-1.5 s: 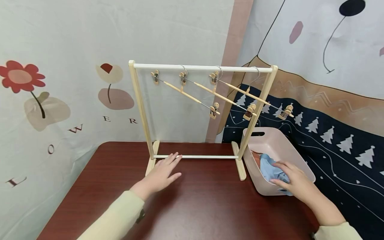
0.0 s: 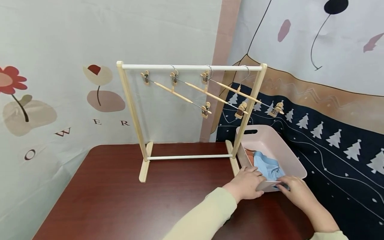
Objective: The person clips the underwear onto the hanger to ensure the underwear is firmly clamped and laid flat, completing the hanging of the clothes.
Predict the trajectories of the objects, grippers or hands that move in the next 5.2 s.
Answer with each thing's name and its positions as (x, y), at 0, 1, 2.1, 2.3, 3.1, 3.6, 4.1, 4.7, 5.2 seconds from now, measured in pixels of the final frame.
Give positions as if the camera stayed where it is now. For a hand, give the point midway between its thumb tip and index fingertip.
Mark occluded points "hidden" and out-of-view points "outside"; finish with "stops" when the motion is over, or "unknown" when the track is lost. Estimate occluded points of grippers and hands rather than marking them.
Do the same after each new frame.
light blue boxer briefs: (268, 167) (268, 167) (268, 170) (267, 171) (262, 170) (247, 164) (232, 163) (208, 165) (190, 188)
left hand: (261, 187) (257, 188) (259, 179) (252, 175) (233, 164) (211, 147) (187, 145) (158, 144) (163, 179)

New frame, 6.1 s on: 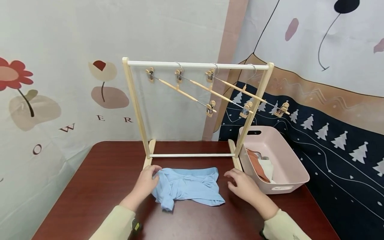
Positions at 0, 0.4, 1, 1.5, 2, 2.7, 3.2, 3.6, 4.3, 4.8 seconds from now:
light blue boxer briefs: (188, 187) (188, 187) (189, 187) (189, 185) (190, 181) (195, 175) (195, 170) (197, 168) (195, 193) (195, 194)
left hand: (154, 173) (152, 170) (158, 176) (158, 173) (154, 171) (152, 161) (147, 151) (147, 152) (153, 165) (155, 167)
right hand: (222, 180) (210, 174) (208, 171) (212, 166) (221, 167) (233, 157) (236, 153) (240, 151) (226, 164) (223, 166)

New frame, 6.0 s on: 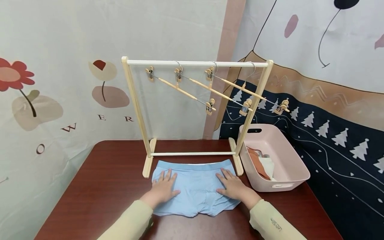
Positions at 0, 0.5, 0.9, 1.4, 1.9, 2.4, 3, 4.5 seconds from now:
left hand: (173, 183) (177, 202) (171, 214) (169, 200) (175, 221) (182, 216) (184, 215) (164, 190)
right hand: (212, 183) (214, 201) (221, 208) (223, 198) (220, 217) (216, 215) (217, 212) (237, 195)

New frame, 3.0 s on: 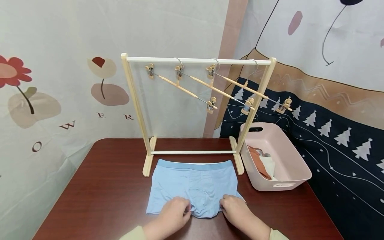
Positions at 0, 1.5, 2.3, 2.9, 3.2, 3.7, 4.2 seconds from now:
left hand: (184, 215) (164, 189) (168, 185) (134, 127) (134, 117) (138, 122) (138, 121)
right hand: (217, 211) (238, 195) (223, 216) (203, 151) (186, 122) (179, 90) (181, 92)

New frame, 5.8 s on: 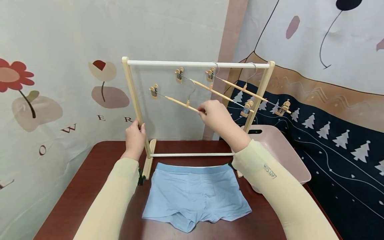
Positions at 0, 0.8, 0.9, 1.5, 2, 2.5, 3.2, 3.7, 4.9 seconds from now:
wooden clip hanger: (188, 107) (192, 140) (193, 143) (196, 157) (194, 164) stops
left hand: (138, 124) (138, 124) (138, 125) (138, 124) (138, 125) (138, 125) (138, 125) (138, 125) (141, 143)
right hand: (192, 112) (196, 144) (197, 147) (200, 159) (198, 164) (198, 162) (197, 164) (199, 164) (200, 166)

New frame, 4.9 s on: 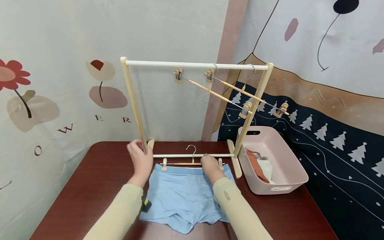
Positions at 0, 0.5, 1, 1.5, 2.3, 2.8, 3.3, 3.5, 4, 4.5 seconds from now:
left hand: (139, 144) (151, 167) (151, 171) (151, 172) (151, 172) (151, 169) (154, 166) stops
right hand: (198, 167) (198, 167) (197, 165) (164, 162) (157, 161) (157, 160) (161, 157) stops

